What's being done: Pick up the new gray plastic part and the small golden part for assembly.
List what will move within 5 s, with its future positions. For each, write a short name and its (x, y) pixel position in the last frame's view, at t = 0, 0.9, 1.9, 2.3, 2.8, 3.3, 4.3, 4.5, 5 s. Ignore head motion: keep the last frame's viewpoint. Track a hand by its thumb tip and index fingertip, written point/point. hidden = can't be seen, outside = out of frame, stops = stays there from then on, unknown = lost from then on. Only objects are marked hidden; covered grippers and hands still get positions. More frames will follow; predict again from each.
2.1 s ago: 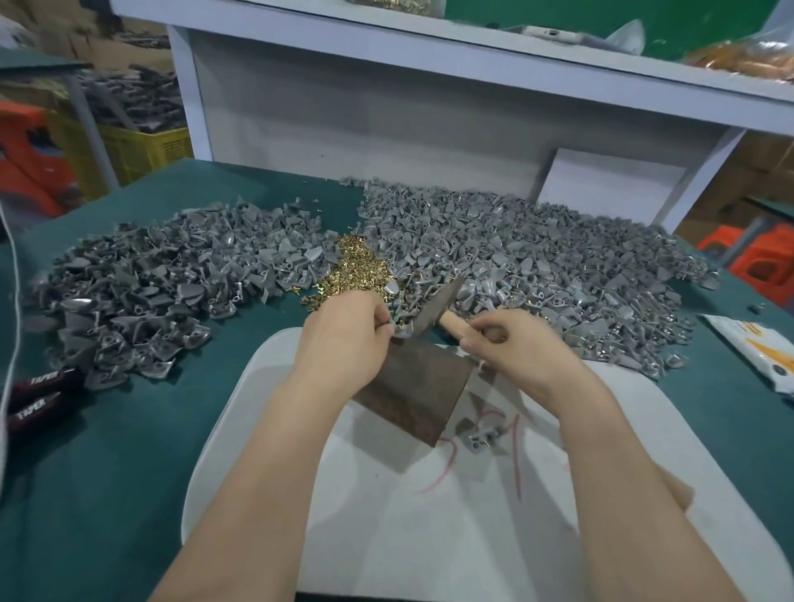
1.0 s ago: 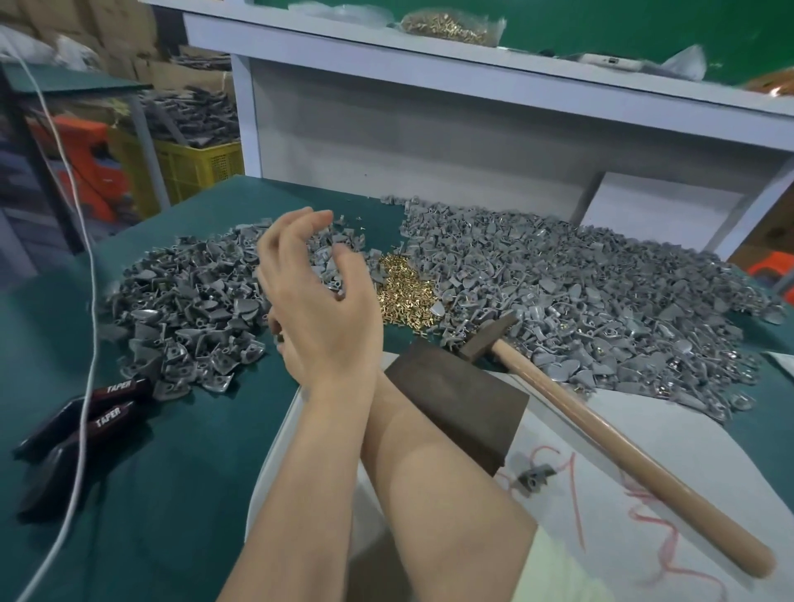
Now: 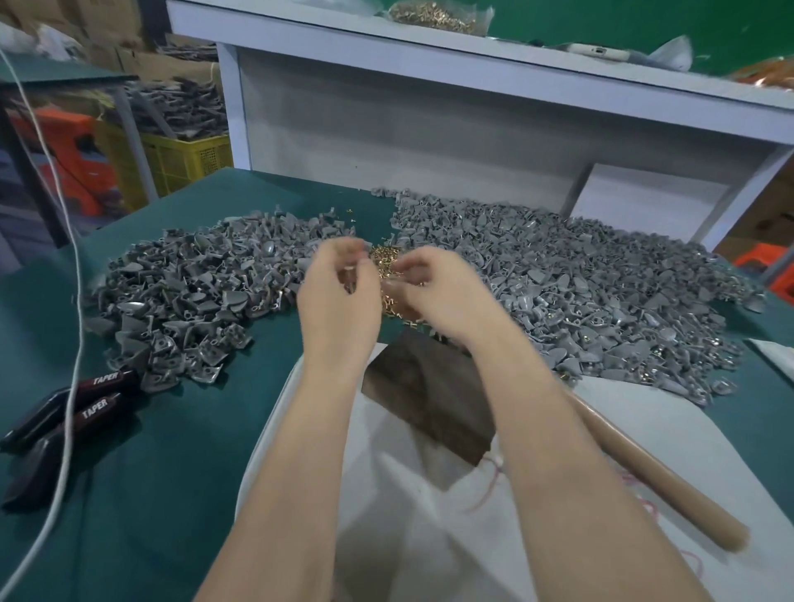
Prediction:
small gray plastic part: (385, 279) (436, 349) (409, 292) (449, 342) (458, 343) (450, 350) (443, 342) (449, 350) (445, 349)
small golden pin: hidden hidden hidden (466, 313) (462, 322) (457, 328) (444, 336) stops
left hand: (362, 259)/(368, 240) (433, 352)/(433, 352) (398, 287)/(403, 285) (445, 336)/(450, 335) (459, 338)/(460, 338) (447, 327)/(447, 322) (429, 346)/(438, 347) (445, 346)/(444, 352) (442, 344)/(445, 352)
right hand: (376, 279)/(381, 267) (431, 357)/(428, 342) (422, 311)/(419, 304) (469, 310)/(460, 308) (463, 332)/(457, 306) (466, 326)/(463, 328) (462, 333)/(449, 327) (456, 337)/(441, 340) (449, 342)/(440, 342)

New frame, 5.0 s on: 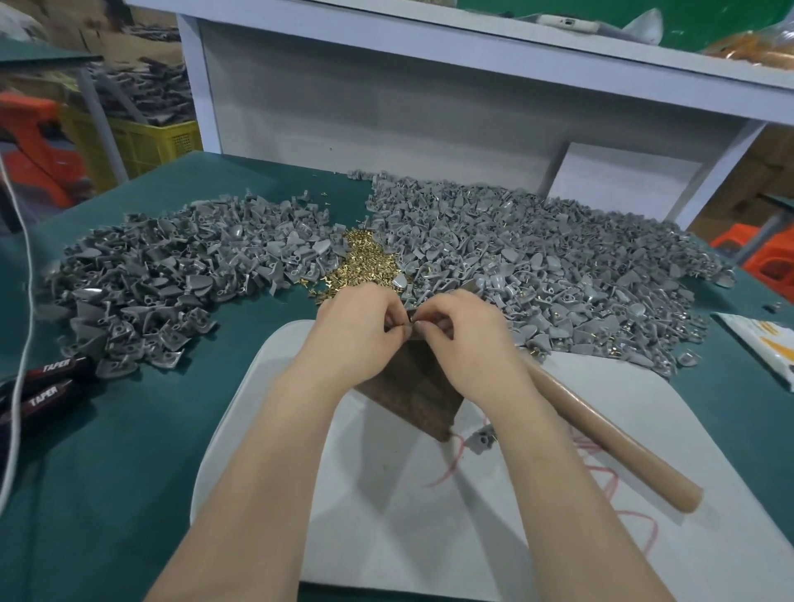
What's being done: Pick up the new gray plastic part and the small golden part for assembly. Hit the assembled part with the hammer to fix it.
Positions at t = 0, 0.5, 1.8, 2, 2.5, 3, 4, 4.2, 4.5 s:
wooden-handled hammer: (555, 393) (555, 393) (555, 393) (555, 393) (555, 393) (555, 393) (555, 393) (555, 393) (478, 332)
right hand: (416, 320)/(408, 320) (420, 320)/(411, 320) (415, 315)/(411, 321) (427, 314)/(411, 315) (417, 314)/(414, 321) (420, 318)/(417, 323) (423, 315)/(416, 320) (424, 310)/(416, 314) (479, 304)/(480, 311)

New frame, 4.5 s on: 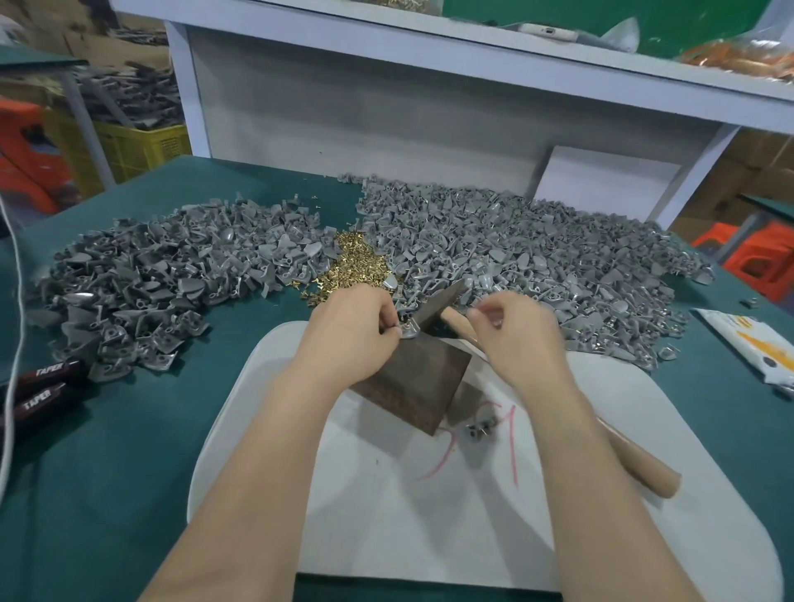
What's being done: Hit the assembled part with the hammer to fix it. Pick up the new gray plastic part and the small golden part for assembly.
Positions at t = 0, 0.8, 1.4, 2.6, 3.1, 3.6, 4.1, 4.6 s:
wooden-handled hammer: (464, 328) (472, 319) (485, 290) (513, 374) stops
small gray plastic part: hidden hidden hidden hidden hidden (294, 255) (405, 272) (408, 286)
left hand: (396, 322)/(397, 327) (391, 321)/(390, 324) (390, 319)/(388, 328) (276, 237)/(268, 207) (250, 238)/(233, 207) (253, 243)/(235, 213) (395, 276)/(403, 263) (401, 278)/(414, 277)
right hand: (467, 302)/(468, 310) (459, 326)/(429, 275) (467, 305)/(450, 240) (322, 265)/(314, 234) unknown

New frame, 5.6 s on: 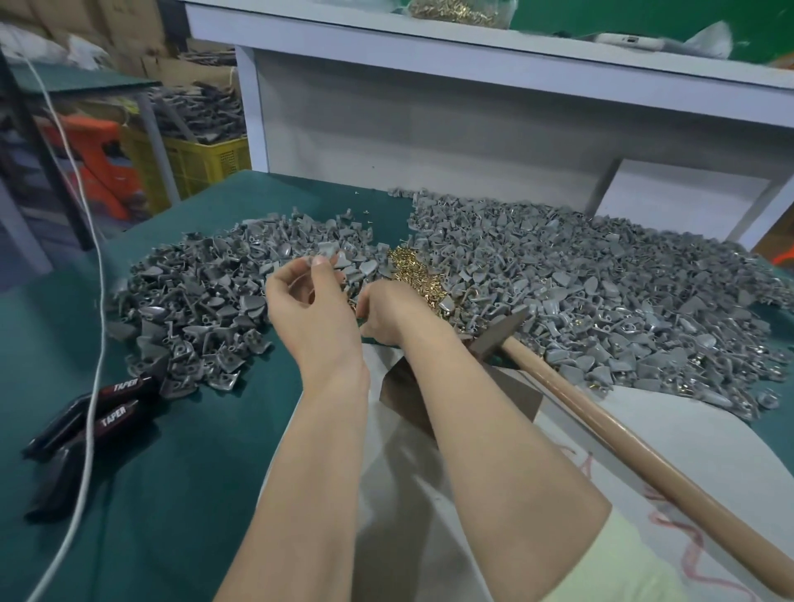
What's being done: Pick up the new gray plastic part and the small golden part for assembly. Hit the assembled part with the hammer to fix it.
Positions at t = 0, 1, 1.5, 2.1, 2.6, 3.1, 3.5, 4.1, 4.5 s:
wooden-handled hammer: (608, 426) (608, 426) (608, 426) (608, 426) (608, 426) (540, 359) (551, 358) (619, 315) (596, 312)
small gray plastic part: (325, 263) (485, 365) (483, 358) (474, 362) (471, 353) (479, 362) (467, 355) (463, 354) (460, 351)
small golden pin: hidden (507, 335) (488, 326) (476, 351) (471, 343) (478, 357) (467, 350) (463, 350) (460, 349)
left hand: (314, 258)/(312, 262) (482, 360)/(475, 366) (483, 330)/(488, 333) (470, 362)/(469, 362) (465, 358)/(461, 359) (473, 357)/(464, 364) (460, 349)/(453, 359) (455, 348)/(447, 358) (447, 351)/(445, 354)
right hand: (368, 322)/(363, 315) (519, 341)/(494, 329) (487, 330)/(490, 316) (483, 351)/(476, 351) (491, 345)/(474, 336) (513, 337)/(509, 340) (540, 363)/(555, 365) (572, 324)/(584, 247) (573, 330)/(575, 257)

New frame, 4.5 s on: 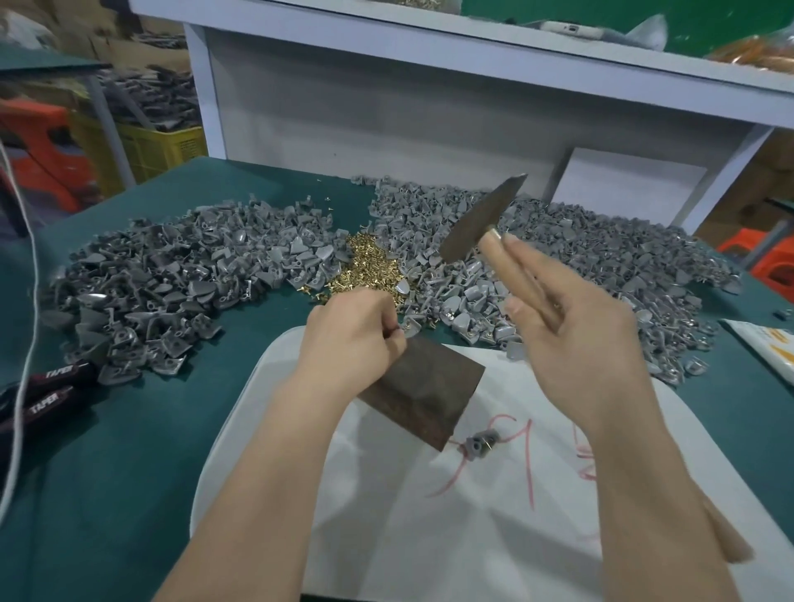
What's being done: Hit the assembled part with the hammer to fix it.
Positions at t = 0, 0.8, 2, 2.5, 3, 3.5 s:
wooden-handled hammer: (519, 281) (491, 326) (484, 333) (504, 293) (484, 334) (485, 347)
left hand: (396, 329)/(394, 331) (399, 327)/(400, 330) (401, 328)/(398, 335) (400, 327)/(392, 338) (397, 327)/(396, 334) (414, 313)/(418, 314)
right hand: (508, 302)/(506, 232) (480, 337)/(461, 280) (473, 340)/(445, 284) (488, 316)/(474, 245) (467, 341)/(441, 285) (468, 355)/(476, 350)

